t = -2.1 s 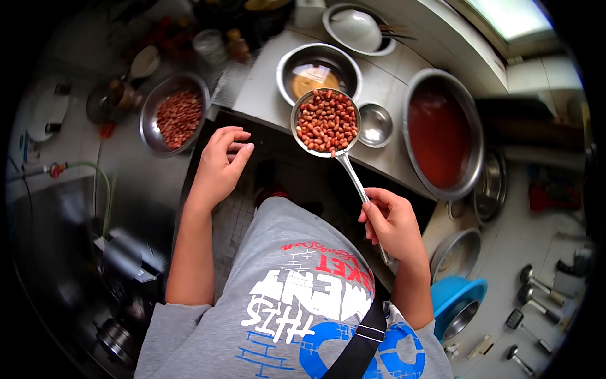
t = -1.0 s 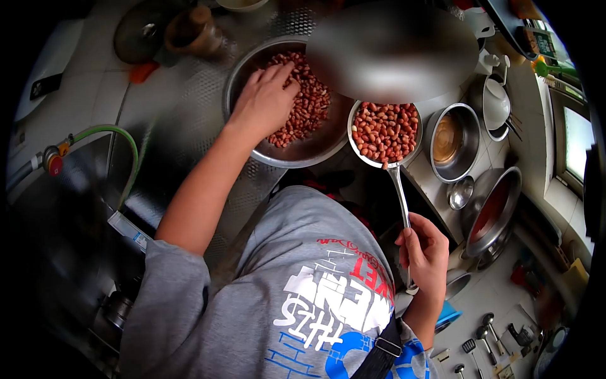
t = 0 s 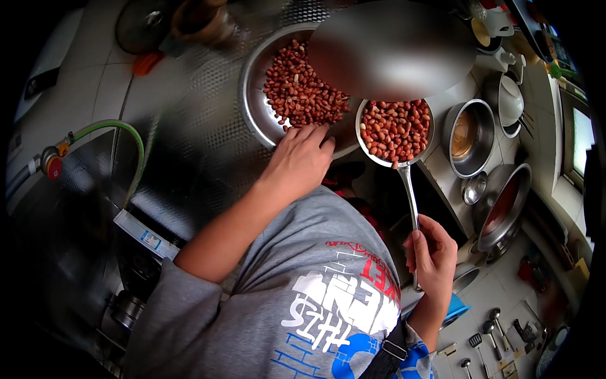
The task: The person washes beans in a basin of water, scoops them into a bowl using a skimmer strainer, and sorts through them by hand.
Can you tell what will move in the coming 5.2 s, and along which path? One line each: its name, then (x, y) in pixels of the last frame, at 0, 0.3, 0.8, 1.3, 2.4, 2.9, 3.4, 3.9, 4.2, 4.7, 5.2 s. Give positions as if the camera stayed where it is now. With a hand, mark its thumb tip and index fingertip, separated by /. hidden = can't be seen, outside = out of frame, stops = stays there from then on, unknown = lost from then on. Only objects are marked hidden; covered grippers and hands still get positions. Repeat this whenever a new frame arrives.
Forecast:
metal mesh skimmer strainer: (398, 137) (396, 136) (395, 138) (399, 140) (377, 109) (351, 91) (370, 71) (383, 74) (371, 82) (370, 77) (360, 86)
scoop of red beans: (397, 130) (394, 129) (394, 131) (399, 133) (375, 107) hidden hidden hidden hidden hidden hidden
single yellowish-brown bean: hidden hidden hidden (350, 106) (292, 103) (231, 101) (224, 100) (233, 97) (236, 98) (238, 98) (230, 93)
left hand: (329, 159)/(330, 138) (331, 149)/(330, 121) (333, 109)/(325, 97) (341, 109)/(338, 100) (281, 108)/(298, 87) (221, 106)/(233, 85) (215, 106)/(225, 87) (224, 102)/(235, 82) (229, 104)/(238, 83) (231, 104)/(239, 84) (220, 100)/(229, 83)

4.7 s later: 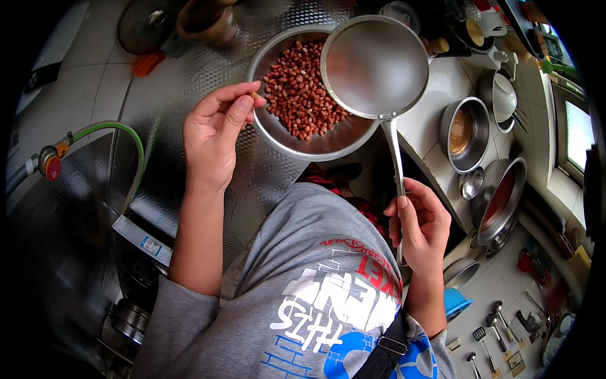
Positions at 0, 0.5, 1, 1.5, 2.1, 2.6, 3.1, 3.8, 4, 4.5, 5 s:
metal mesh skimmer strainer: (377, 78) (368, 85) (460, 99) (353, 99) (343, 96) (335, 90) (363, 86) (366, 92) (366, 91) (447, 102) (495, 203)
single yellowish-brown bean: (253, 95) (244, 90) (244, 92) (251, 95) hidden hidden hidden (273, 95) (275, 98) (346, 150) (425, 201)
red bean skin scraps: hidden hidden hidden (330, 102) (322, 92) (336, 93) (349, 94) (350, 99) (350, 98) (427, 99) (486, 196)
left hand: (246, 100)/(253, 82) (236, 97)/(243, 80) (236, 98)/(243, 82) (245, 99)/(251, 82) (299, 118)/(303, 108) (320, 126)/(325, 115) (312, 123)/(315, 113) (263, 97)/(279, 83) (264, 101)/(282, 84) (341, 150)/(353, 141) (426, 204)/(429, 197)
right hand: (402, 199)/(397, 182) (412, 200)/(423, 186) (429, 212)/(443, 198) (390, 196)/(379, 189) (385, 204)/(384, 189) (388, 203)/(387, 187) (392, 197)/(388, 187) (395, 194)/(387, 185) (394, 193)/(387, 185) (436, 203)/(432, 191) (457, 260)/(457, 250)

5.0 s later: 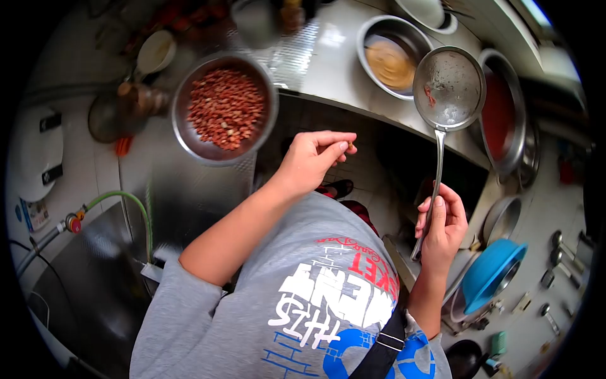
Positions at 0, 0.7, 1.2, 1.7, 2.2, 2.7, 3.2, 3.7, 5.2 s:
metal mesh skimmer strainer: (448, 98) (518, 212) (475, 92) (287, 9) (234, 46) (254, 44) (294, 41) (305, 45) (318, 44)
single yellowish-brown bean: (349, 144) (352, 153) (354, 162) (312, 136) (265, 128) hidden hidden hidden hidden
red bean skin scraps: (430, 97) (513, 204) (457, 88) (279, 20) (233, 54) (253, 42) (292, 39) (302, 42) (311, 50)
left hand: (348, 146)/(356, 138) (464, 201)/(468, 190) (326, 170)/(337, 136) (290, 145)/(292, 124) (254, 135)/(243, 126) (237, 137)/(234, 124) (200, 144)/(198, 131) (263, 136)/(259, 118) (218, 146)/(208, 134)
right hand: (439, 197)/(435, 184) (485, 258)/(485, 249) (461, 195)/(458, 182) (319, 138)/(332, 130) (271, 131)/(278, 125) (279, 135)/(293, 123) (311, 145)/(328, 134) (320, 154)/(338, 142) (337, 156)/(351, 149)

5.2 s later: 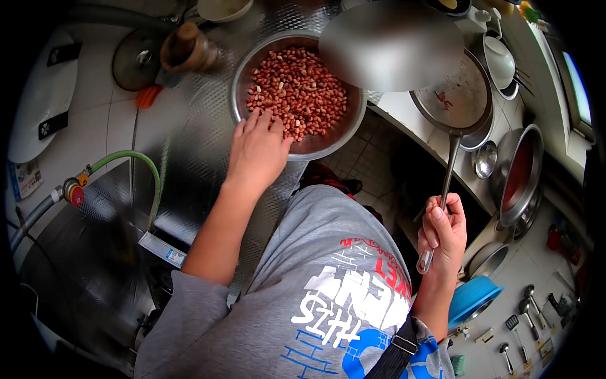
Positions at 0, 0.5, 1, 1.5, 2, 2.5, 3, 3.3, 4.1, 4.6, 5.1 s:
metal mesh skimmer strainer: (452, 99) (480, 142) (509, 217) (514, 289) (521, 276) (530, 259) (530, 234) (528, 229) (524, 246) stops
red bean skin scraps: (443, 99) (475, 146) (507, 221) (512, 291) (519, 278) (529, 258) (528, 233) (526, 229) hidden hidden hidden
left hand: (288, 138)/(277, 120) (422, 227)/(428, 212) (463, 275)/(470, 275) (486, 271)/(487, 270) (491, 254)/(493, 253) (496, 253)/(498, 251) (519, 223)/(519, 220) (527, 226)/(530, 225) (518, 253)/(521, 253) (497, 254)/(498, 253) (494, 252)/(493, 251)
right hand: (435, 208)/(443, 203) (450, 235)/(456, 229) (466, 274)/(470, 269) (479, 308)/(477, 307) (496, 295)/(493, 294) (509, 280)/(507, 279) (511, 264)/(509, 262) (509, 263)/(508, 262) (503, 276)/(503, 275) stops

